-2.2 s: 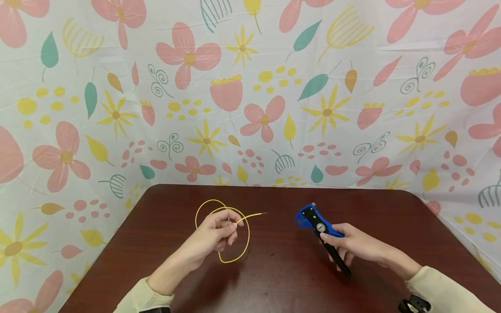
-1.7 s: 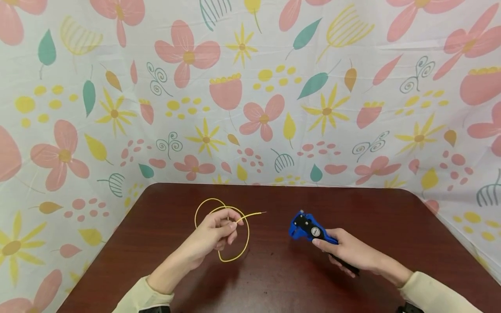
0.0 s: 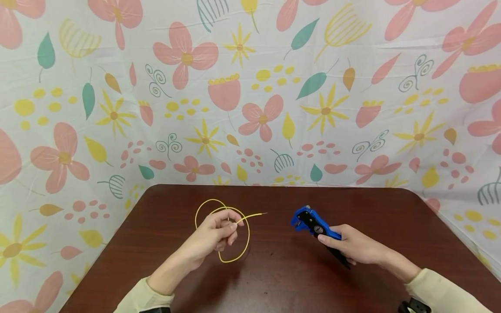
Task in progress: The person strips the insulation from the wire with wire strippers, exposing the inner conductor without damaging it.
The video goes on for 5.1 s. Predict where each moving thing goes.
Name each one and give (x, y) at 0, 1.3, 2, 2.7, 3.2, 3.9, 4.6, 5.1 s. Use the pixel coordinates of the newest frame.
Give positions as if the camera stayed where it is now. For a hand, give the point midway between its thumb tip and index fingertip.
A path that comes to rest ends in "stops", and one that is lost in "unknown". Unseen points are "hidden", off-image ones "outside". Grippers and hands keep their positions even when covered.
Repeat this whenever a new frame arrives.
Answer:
right hand: (329, 240) (332, 252) (329, 248) (337, 243) (336, 237) (331, 240) (333, 255) (336, 252)

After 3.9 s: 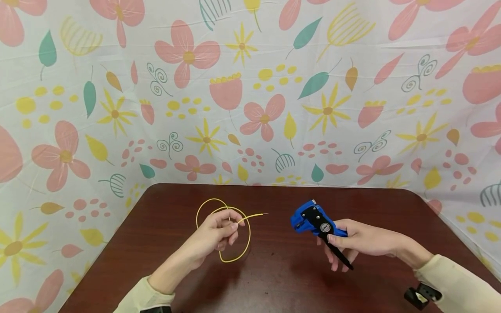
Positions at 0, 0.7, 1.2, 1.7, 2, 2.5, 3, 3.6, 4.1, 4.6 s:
blue and black wire stripper: (325, 228) (319, 237) (319, 237) (319, 228) (320, 226) (323, 229) (322, 229) (318, 225) (313, 224) (309, 225)
right hand: (333, 241) (334, 256) (338, 253) (333, 241) (334, 238) (336, 241) (334, 238) (326, 235) (317, 241) (312, 243)

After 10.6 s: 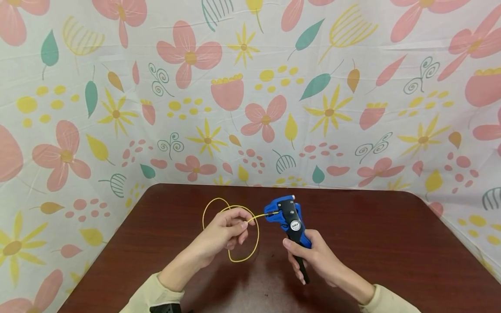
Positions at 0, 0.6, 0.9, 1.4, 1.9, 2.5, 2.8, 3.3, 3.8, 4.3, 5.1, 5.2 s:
blue and black wire stripper: (295, 226) (296, 226) (296, 226) (297, 225) (298, 226) (298, 227) (316, 216) (302, 232) (298, 233) stops
right hand: (295, 247) (296, 246) (297, 247) (299, 246) (300, 246) (299, 247) (313, 239) (299, 249) stops

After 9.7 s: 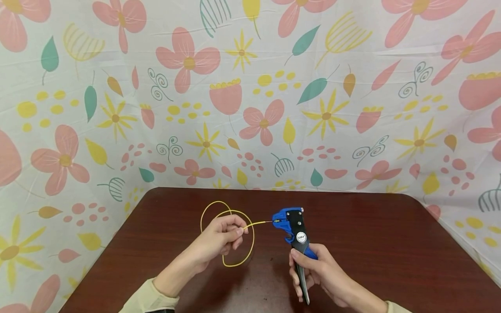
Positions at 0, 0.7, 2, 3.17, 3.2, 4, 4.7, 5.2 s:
blue and black wire stripper: (301, 238) (318, 228) (311, 234) (306, 240) stops
left hand: (254, 232) (243, 231) (246, 232) stops
right hand: (298, 258) (316, 244) (312, 250) (310, 256) (310, 255) (307, 251) (307, 249) (302, 250)

